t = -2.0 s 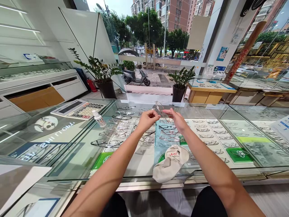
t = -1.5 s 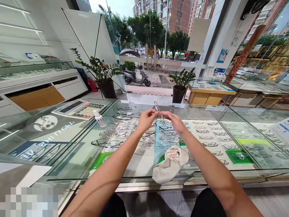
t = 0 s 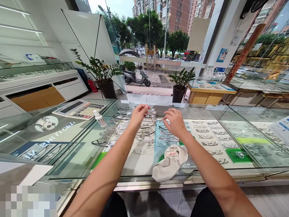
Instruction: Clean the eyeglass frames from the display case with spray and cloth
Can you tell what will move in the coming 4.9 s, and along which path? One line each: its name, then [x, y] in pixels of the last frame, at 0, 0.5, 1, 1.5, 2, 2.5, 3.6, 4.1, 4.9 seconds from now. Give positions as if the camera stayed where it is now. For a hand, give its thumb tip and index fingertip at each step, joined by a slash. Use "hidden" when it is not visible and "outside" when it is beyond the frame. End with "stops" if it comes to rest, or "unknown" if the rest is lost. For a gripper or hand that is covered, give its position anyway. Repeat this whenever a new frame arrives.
thin metal eyeglasses: [156, 110] [159, 109] [167, 108] [169, 109] [186, 100] [185, 100] [183, 101] [183, 100] [175, 105]
beige cleaning cloth: [170, 163] [170, 163] [170, 163] [170, 163] [170, 164] hidden hidden [134, 117] [150, 124]
small white spray bottle: [100, 119] [100, 119] [100, 119] [100, 119] [100, 119] [100, 119] hidden [122, 99] [148, 111]
left hand: [151, 106]/[148, 108] [151, 105]/[150, 107] [163, 118]/[166, 115] [164, 117]/[164, 114] [178, 157]/[180, 150] unknown
right hand: [164, 119]/[163, 121] [164, 121]/[164, 123] [172, 110]/[170, 111] [176, 108]/[175, 107] [188, 102]/[187, 102] [186, 103]/[186, 103] [184, 104]/[183, 104] [183, 105]/[183, 104] [177, 108]/[176, 109]

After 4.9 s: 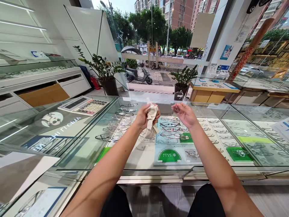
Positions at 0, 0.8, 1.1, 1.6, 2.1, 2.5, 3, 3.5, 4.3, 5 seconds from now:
thin metal eyeglasses: [177, 102] [163, 114] [163, 114] [163, 114] [169, 109] [170, 108] [171, 109] [173, 108] [172, 109] [175, 106]
beige cleaning cloth: [152, 121] [152, 128] [152, 129] [151, 129] [152, 136] [153, 136] [155, 130] [93, 125] [97, 125] [103, 116]
small white spray bottle: [149, 107] [152, 109] [153, 110] [153, 110] [160, 116] [161, 115] [157, 109] [92, 91] [104, 112] [104, 112]
left hand: [153, 104]/[154, 110] [157, 105]/[154, 113] [159, 106]/[154, 113] [158, 106]/[154, 112] [167, 114]/[160, 117] [168, 113]/[161, 117] [164, 109]/[157, 113] [99, 93]/[100, 100] [114, 114]/[106, 114] [113, 98]/[109, 94]
right hand: [178, 105]/[177, 106] [163, 115]/[163, 117] [163, 115]/[163, 117] [163, 115]/[163, 117] [170, 109]/[169, 110] [171, 108]/[170, 109] [174, 107]/[172, 107] [175, 107]/[174, 106] [173, 108]/[173, 108] [177, 106]/[176, 106]

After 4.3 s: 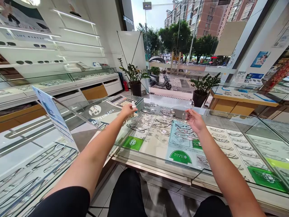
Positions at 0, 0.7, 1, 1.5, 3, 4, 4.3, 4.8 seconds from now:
beige cleaning cloth: [128, 117] [136, 109] [155, 117] [171, 120] [173, 124] [174, 124] [175, 128] [177, 128]
left hand: [140, 110]/[134, 109] [144, 97]/[142, 94] [160, 102]/[163, 94] [178, 107]/[175, 106] [178, 105]/[172, 112] [180, 107]/[175, 114] [184, 113]/[182, 117] [189, 119]/[184, 121]

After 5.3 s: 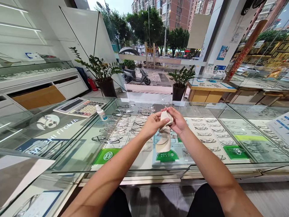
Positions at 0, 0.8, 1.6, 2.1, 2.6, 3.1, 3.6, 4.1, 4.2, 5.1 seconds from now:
thin metal eyeglasses: [166, 112] [166, 112] [164, 112] [163, 113] [168, 107] [161, 118] [162, 119] [162, 118] [163, 117] [183, 101]
beige cleaning cloth: [164, 133] [163, 129] [163, 130] [160, 130] [160, 127] [160, 122] [162, 123] [161, 120] [162, 119] [155, 125]
left hand: [172, 121]/[170, 117] [171, 118]/[169, 114] [168, 118]/[170, 115] [168, 113]/[167, 114] [158, 106]/[159, 116] [157, 106]/[155, 114] [165, 117]/[159, 111] [158, 108]/[159, 112] [161, 112]/[160, 110] [155, 110]/[156, 114]
right hand: [168, 108]/[168, 110] [166, 109]/[168, 111] [168, 108]/[167, 109] [165, 111]/[166, 113] [170, 108]/[171, 110] [160, 117]/[162, 118] [161, 117]/[162, 120] [162, 116]/[164, 119] [164, 114]/[165, 118] [189, 99]/[188, 104]

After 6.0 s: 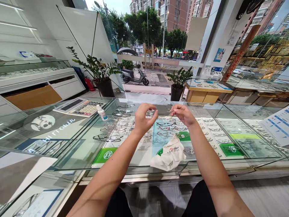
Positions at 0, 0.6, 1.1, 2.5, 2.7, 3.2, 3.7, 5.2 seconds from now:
thin metal eyeglasses: [165, 111] [164, 112] [165, 78] [160, 72] [160, 74] [161, 69] [163, 70] [168, 76]
left hand: [159, 112]/[157, 110] [166, 118]/[161, 107] [158, 83]/[143, 69] [158, 75]/[146, 63] [158, 75]/[145, 63] [155, 75]/[142, 60] [158, 77]/[143, 63] [166, 82]/[152, 68]
right hand: [174, 111]/[175, 114] [170, 112]/[171, 115] [190, 79]/[185, 78] [174, 83]/[180, 72] [174, 84]/[181, 72] [176, 81]/[184, 65] [178, 81]/[187, 67] [183, 85]/[187, 73]

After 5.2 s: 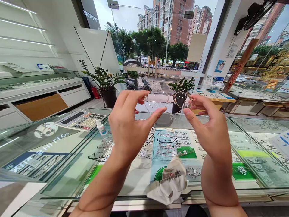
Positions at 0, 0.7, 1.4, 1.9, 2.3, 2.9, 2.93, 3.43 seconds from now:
thin metal eyeglasses: [169, 101] [170, 97] [170, 95] [170, 96] [170, 96] [163, 101] [163, 101] [181, 100]
left hand: [167, 109]/[152, 95] [162, 105]/[151, 90] [165, 104]/[148, 85] [165, 106]/[148, 86] [166, 105]/[149, 87] [163, 108]/[142, 83] [163, 107]/[142, 83] [166, 99]/[167, 103]
right hand: [185, 110]/[189, 96] [184, 108]/[195, 93] [204, 98]/[199, 93] [203, 97]/[199, 91] [202, 97]/[198, 94] [195, 100]/[191, 100] [196, 99]/[190, 99] [176, 107]/[175, 105]

